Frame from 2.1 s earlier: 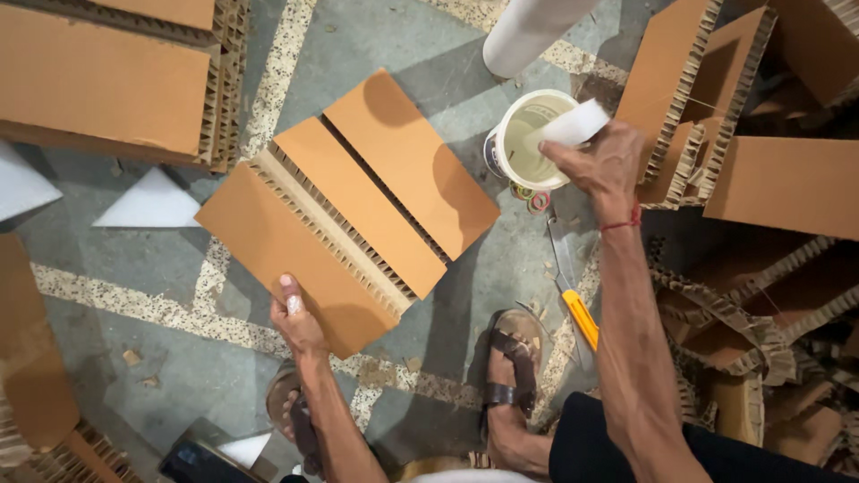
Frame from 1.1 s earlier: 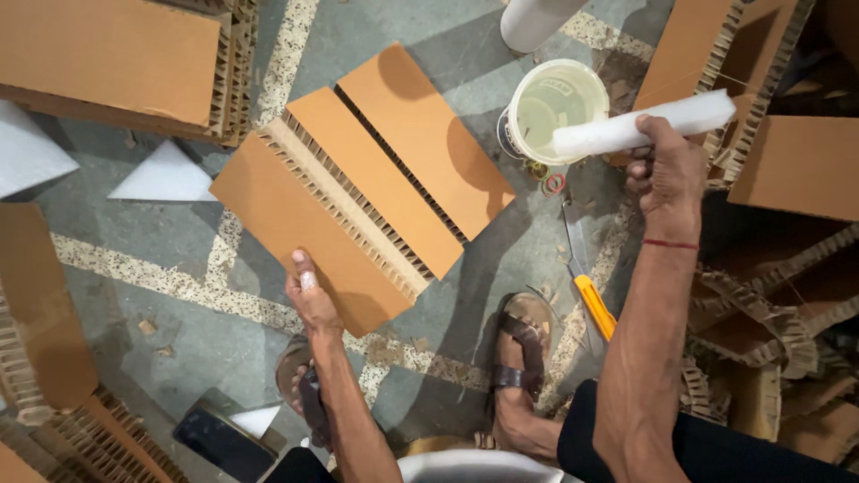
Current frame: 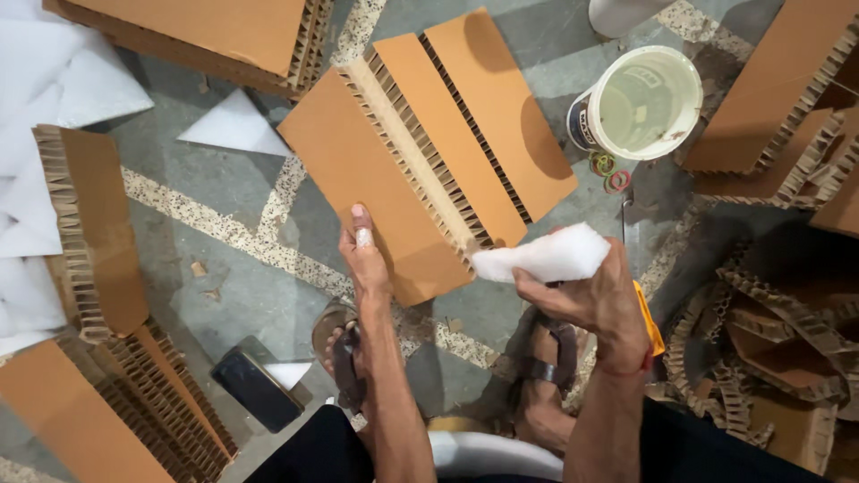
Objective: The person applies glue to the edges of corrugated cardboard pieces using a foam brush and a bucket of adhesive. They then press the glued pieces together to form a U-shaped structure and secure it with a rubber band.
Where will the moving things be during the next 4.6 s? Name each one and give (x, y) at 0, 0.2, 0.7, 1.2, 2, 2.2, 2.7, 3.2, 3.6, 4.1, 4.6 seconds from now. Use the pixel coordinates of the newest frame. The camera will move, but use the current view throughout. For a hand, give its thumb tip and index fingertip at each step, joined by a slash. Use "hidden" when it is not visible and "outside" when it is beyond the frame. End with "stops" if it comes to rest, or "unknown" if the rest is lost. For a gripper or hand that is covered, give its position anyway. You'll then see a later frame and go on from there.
grooved three-panel honeycomb cardboard piece: (428, 158) (427, 158) (433, 163) (439, 172) (446, 178) (445, 178) (454, 181) (456, 181) (456, 185) (450, 183) (457, 191)
white foam wedge brush: (544, 256) (548, 256) (522, 214) (472, 114) (488, 117) (520, 189) (463, 28) (540, 208) (472, 67) (503, 143) (497, 109)
left hand: (356, 208)/(370, 197) (356, 207)/(368, 195) (367, 215)/(379, 204) (377, 215)/(380, 203) (385, 216)/(392, 209) (383, 219)/(390, 208) (390, 218)/(394, 211) (389, 217)/(395, 208) (388, 220)/(393, 207) (387, 217)/(399, 209) (389, 220)/(402, 211)
right hand: (513, 276)/(543, 245) (514, 278)/(531, 252) (478, 213)/(480, 206) (427, 110)/(438, 108) (450, 151)/(462, 130) (485, 216)/(499, 199) (417, 45)/(434, 40) (503, 223)/(515, 198) (430, 80)/(446, 65) (470, 170)/(484, 155) (461, 133)/(476, 119)

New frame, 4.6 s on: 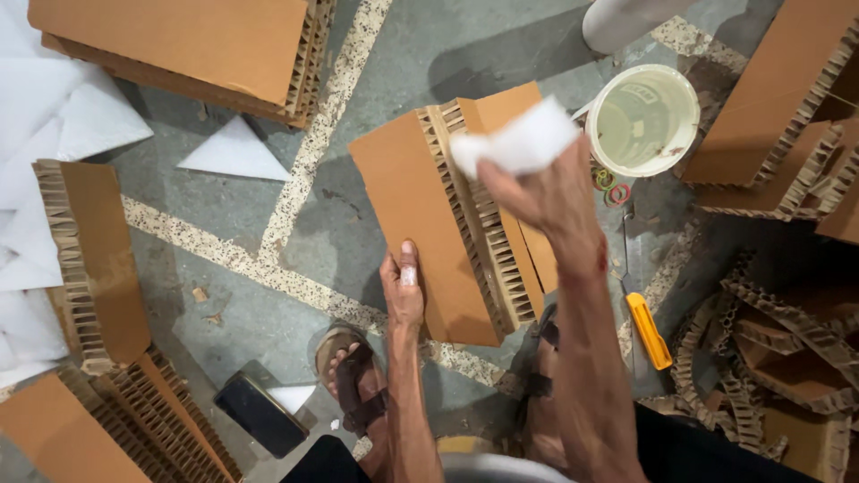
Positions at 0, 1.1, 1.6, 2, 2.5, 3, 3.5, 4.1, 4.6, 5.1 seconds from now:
grooved three-panel honeycomb cardboard piece: (472, 215) (474, 212) (479, 216) (478, 216) (475, 209) (473, 207) (467, 201) (458, 194) (445, 188) (447, 183)
white foam wedge brush: (517, 142) (566, 235) (532, 178) (544, 129) (583, 271) (573, 298) (573, 294) (572, 296) (717, 239) (691, 102)
left hand: (406, 246)/(418, 235) (407, 244)/(422, 233) (411, 245)/(420, 235) (411, 244)/(421, 236) (408, 242)/(422, 231) (408, 238)/(419, 227) (401, 234)/(414, 223) (382, 233)/(394, 222) (389, 232)/(331, 226) (451, 148)/(412, 93)
right hand: (481, 166)/(496, 152) (540, 254)/(545, 214) (498, 210)/(508, 177) (497, 156)/(508, 139) (558, 286)/(546, 274) (550, 323)/(547, 283) (544, 324)/(542, 280) (572, 316)/(549, 274) (651, 224)/(698, 216) (656, 121)/(671, 101)

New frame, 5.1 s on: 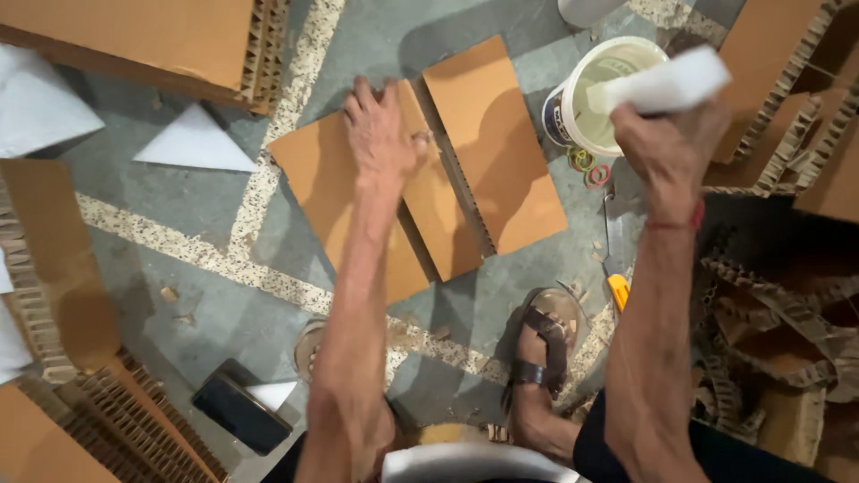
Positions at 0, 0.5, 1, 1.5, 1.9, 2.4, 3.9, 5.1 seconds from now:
grooved three-panel honeycomb cardboard piece: (421, 172) (433, 179) (413, 194) (406, 177) (409, 156) (416, 161) (429, 174) (426, 181)
white foam wedge brush: (662, 85) (637, 107) (602, 99) (673, 129) (654, 179) (516, 222) (535, 154) (481, 226)
left hand: (425, 135)/(382, 78) (414, 142)/(387, 80) (385, 148)/(353, 94) (371, 140)/(367, 93) (371, 115)/(359, 78) (391, 129)/(381, 86) (408, 164)/(397, 105) (418, 172)/(407, 110)
right hand: (628, 105)/(642, 84) (611, 120)/(630, 101) (637, 74)/(636, 73) (681, 121)/(670, 130) (654, 176)/(650, 194) (492, 209)/(506, 197) (493, 151)/(507, 135) (470, 223)/(476, 185)

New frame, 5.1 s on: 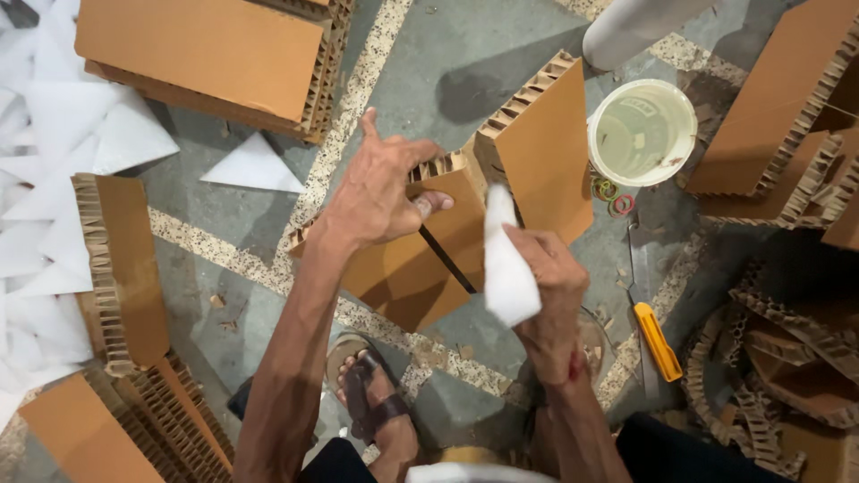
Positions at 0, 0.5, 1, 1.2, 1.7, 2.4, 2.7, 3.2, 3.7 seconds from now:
grooved three-panel honeycomb cardboard piece: (456, 215) (457, 217) (460, 220) (459, 224) (460, 220) (460, 218) (454, 208) (458, 193) (445, 198)
white foam wedge brush: (507, 259) (524, 244) (564, 243) (555, 229) (602, 256) (573, 251) (568, 269) (756, 200) (673, 124)
left hand: (449, 207)/(441, 151) (442, 206)/(440, 160) (435, 210)/(441, 164) (437, 208)/(444, 164) (436, 205)/(436, 158) (432, 205)/(430, 154) (424, 189)/(425, 138) (456, 179)/(418, 130) (506, 255)/(461, 231)
right hand: (497, 256)/(502, 220) (501, 236)/(515, 199) (523, 210)/(538, 187) (518, 205)/(531, 182) (547, 246)/(550, 231) (536, 253)/(546, 232) (541, 268)/(547, 254) (680, 188)/(721, 176) (648, 143)/(661, 122)

